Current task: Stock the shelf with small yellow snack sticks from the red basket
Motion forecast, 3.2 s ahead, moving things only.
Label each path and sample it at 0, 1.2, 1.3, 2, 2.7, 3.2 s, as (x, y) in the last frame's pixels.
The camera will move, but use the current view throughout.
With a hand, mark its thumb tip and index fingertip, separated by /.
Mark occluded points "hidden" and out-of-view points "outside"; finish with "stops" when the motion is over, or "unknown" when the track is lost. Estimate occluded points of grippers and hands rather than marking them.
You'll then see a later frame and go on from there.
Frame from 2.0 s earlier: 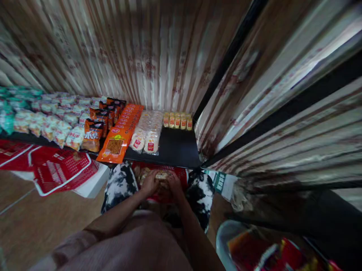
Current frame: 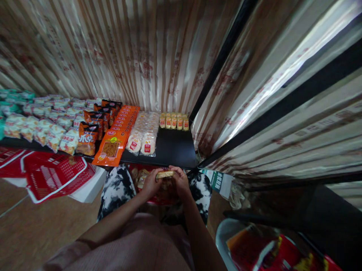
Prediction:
small yellow snack stick: (165, 175) (167, 174) (168, 173) (167, 172) (170, 167) (171, 159)
left hand: (159, 179)/(164, 171) (164, 181)/(166, 171) (164, 180)/(164, 170) (160, 175)/(165, 166) (165, 169)/(171, 156) (165, 161)/(166, 152)
right hand: (171, 174)/(172, 171) (174, 171)/(177, 174) (174, 172)/(177, 175) (177, 178)/(174, 175) (173, 170)/(171, 164) (171, 162)/(172, 157)

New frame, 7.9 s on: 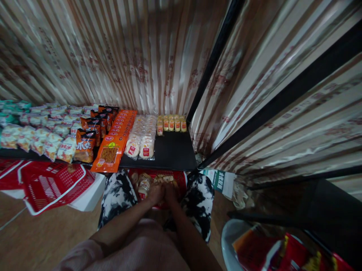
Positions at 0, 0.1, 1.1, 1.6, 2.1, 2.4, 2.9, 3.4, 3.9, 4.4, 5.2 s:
small yellow snack stick: hidden hidden hidden (160, 186) (162, 184) (163, 183) (165, 181) (168, 180) (169, 176) stops
left hand: (162, 187)/(163, 187) (160, 189)/(161, 190) (157, 195)/(159, 195) (156, 188)/(159, 186) (155, 183)/(159, 180) (156, 181)/(160, 178) (157, 179)/(160, 176) (158, 177)/(163, 174) (160, 175)/(162, 169) stops
right hand: (164, 186)/(160, 186) (164, 191)/(163, 192) (164, 194)/(163, 195) (166, 192)/(163, 192) (167, 187)/(163, 184) (167, 187)/(165, 182) (168, 186)/(167, 180) (173, 185)/(172, 177) (172, 182)/(173, 174) (174, 182)/(174, 172) (173, 179)/(173, 172)

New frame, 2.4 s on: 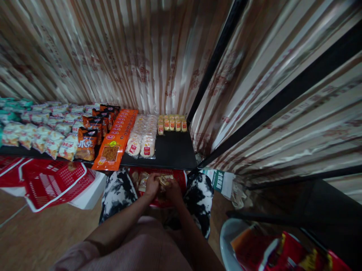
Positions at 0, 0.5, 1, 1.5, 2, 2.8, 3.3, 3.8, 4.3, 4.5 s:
small yellow snack stick: (163, 181) (165, 180) (169, 179) (169, 175) (170, 174) (170, 173) (170, 172) stops
left hand: (157, 179)/(160, 176) (157, 177)/(161, 174) (159, 175)/(163, 173) (161, 174)/(163, 168) (161, 173)/(163, 167) (161, 172)/(163, 168) (162, 170)/(163, 167) (165, 168)/(164, 167) (165, 164)/(163, 165) (165, 163)/(162, 164)
right hand: (168, 186)/(165, 181) (168, 184)/(167, 179) (173, 184)/(172, 176) (173, 181)/(173, 173) (174, 180)/(174, 170) (173, 177)/(174, 170) (174, 177)/(174, 170) (173, 177)/(172, 170) (172, 178)/(168, 172) (174, 179)/(169, 173)

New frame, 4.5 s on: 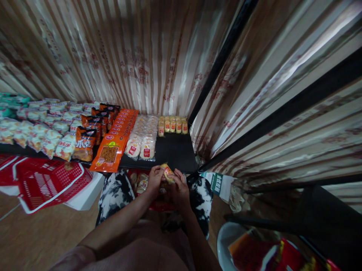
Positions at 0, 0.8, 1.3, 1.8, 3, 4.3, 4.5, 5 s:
small yellow snack stick: (169, 174) (170, 171) (167, 168) (168, 165) (171, 151) (171, 136) (171, 134) (170, 131)
left hand: (165, 167)/(162, 167) (164, 169)/(162, 168) (166, 171)/(160, 171) (167, 171)/(163, 171) (168, 157)/(169, 155) (170, 142)/(170, 138) (170, 139)/(171, 136) (170, 137)/(171, 134)
right hand: (174, 182)/(168, 177) (176, 175)/(179, 168) (172, 172)/(176, 166) (169, 169)/(173, 161) (172, 156)/(173, 150) (171, 142)/(173, 136) (171, 140)/(173, 134) (170, 137)/(172, 131)

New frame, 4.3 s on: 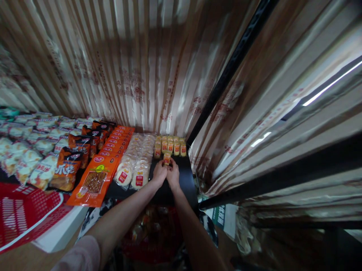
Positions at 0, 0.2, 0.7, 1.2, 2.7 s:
small yellow snack stick: (167, 159) (167, 157) (167, 153) stops
left hand: (165, 166)/(166, 161) (166, 164)/(167, 159) (166, 161)/(168, 157) (165, 159)/(166, 156) unknown
right hand: (167, 167)/(169, 159) (167, 164)/(169, 157) (166, 160)/(168, 153) (166, 159)/(168, 152) (166, 166)/(165, 160)

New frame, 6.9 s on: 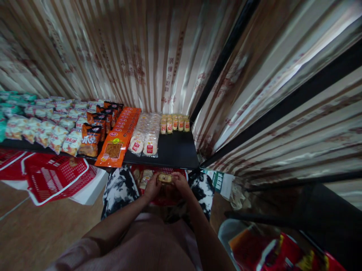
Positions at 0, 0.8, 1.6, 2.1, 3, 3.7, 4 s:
small yellow snack stick: (165, 178) (171, 178) (172, 178) (170, 175) (170, 169) (174, 160) (176, 157)
left hand: (158, 183)/(161, 173) (166, 177)/(166, 171) (168, 171)/(167, 168) (168, 170)/(167, 164) (167, 171)/(167, 162) (173, 166)/(171, 161) (172, 162)/(173, 159)
right hand: (171, 178)/(171, 176) (180, 181)/(177, 181) (177, 190)/(171, 189) (173, 187)/(169, 187) (181, 177)/(176, 173) (176, 164)/(176, 160) (177, 160)/(178, 155)

